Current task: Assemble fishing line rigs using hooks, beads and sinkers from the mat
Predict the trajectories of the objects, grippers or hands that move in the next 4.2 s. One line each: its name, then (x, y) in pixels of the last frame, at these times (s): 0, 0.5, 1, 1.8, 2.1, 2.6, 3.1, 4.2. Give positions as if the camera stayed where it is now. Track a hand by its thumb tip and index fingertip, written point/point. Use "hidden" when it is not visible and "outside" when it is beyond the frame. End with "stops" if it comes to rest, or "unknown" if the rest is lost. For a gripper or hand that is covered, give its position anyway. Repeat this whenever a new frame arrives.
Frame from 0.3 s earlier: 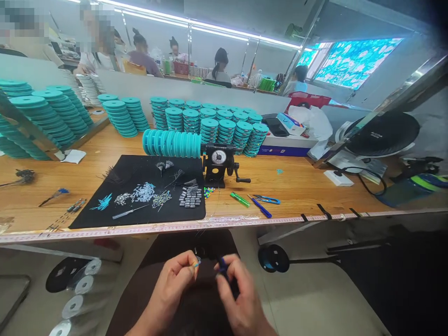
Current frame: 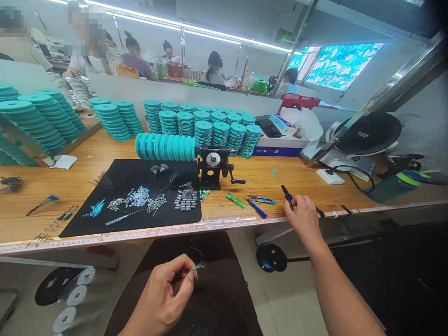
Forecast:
light blue thread snips: (262, 200) (262, 200) (262, 200) (262, 200) (262, 200) (258, 197) (211, 268) (206, 273)
fishing line rig with small teal fittings: (197, 268) (202, 268) (202, 270) (203, 265) (201, 265) (193, 264) (188, 258) (195, 263)
left hand: (195, 272)/(192, 287) (198, 270)/(198, 283) (196, 271)/(196, 282) (202, 270)/(201, 277) (204, 267)/(201, 281) (191, 263)/(191, 278) (188, 258)/(187, 273) (196, 261)/(190, 277)
right hand: (286, 202)/(292, 208) (205, 275)/(201, 263) (209, 266)/(211, 279) (204, 263)/(208, 277) (244, 214)/(243, 214) (261, 197)/(260, 200) (213, 256)/(211, 281) (208, 264)/(211, 293)

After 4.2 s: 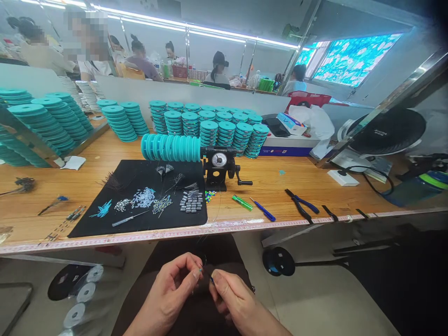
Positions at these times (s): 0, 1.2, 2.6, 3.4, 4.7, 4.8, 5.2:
light blue thread snips: (212, 280) (274, 197) stops
fishing line rig with small teal fittings: (201, 269) (199, 273) (188, 278) (183, 270) (190, 275) stops
left hand: (202, 267)/(196, 284) (192, 277)/(198, 283) (174, 279)/(183, 282) (148, 240)/(151, 245) (183, 278)/(179, 290) (185, 275)/(180, 289) (185, 273)/(178, 289)
right hand: (214, 271)/(218, 301) (206, 274)/(201, 265) (192, 280)/(193, 289) (186, 269)/(192, 281) (196, 280)/(195, 290) (195, 280)/(193, 288) (199, 279)/(195, 282)

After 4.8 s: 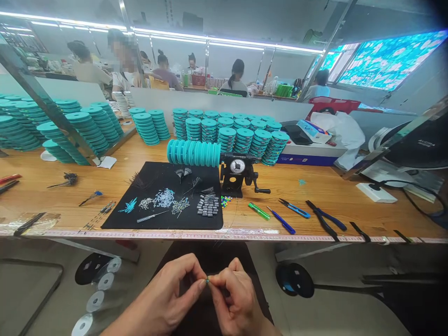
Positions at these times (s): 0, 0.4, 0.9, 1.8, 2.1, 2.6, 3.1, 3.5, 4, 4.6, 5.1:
fishing line rig with small teal fittings: (208, 280) (207, 282) (206, 280) (207, 283) (205, 283) (206, 274) (208, 282) (207, 278) (216, 279) stops
left hand: (203, 279)/(198, 292) (204, 277)/(197, 292) (200, 277)/(197, 292) (194, 286)/(197, 292) (201, 282)/(198, 293) (188, 274)/(191, 278) (203, 287)/(209, 290) (201, 282)/(205, 284) (209, 282)/(216, 285) (212, 283)/(216, 288) (213, 282)/(222, 282)
right hand: (213, 286)/(211, 294) (217, 286)/(213, 288) (205, 284)/(208, 285) (208, 289)/(207, 289) (207, 291)/(206, 289) (215, 280)/(212, 284) (216, 280)/(215, 302) (217, 278)/(216, 304) (221, 275)/(219, 298) (221, 278)/(220, 300) (223, 275)/(223, 297)

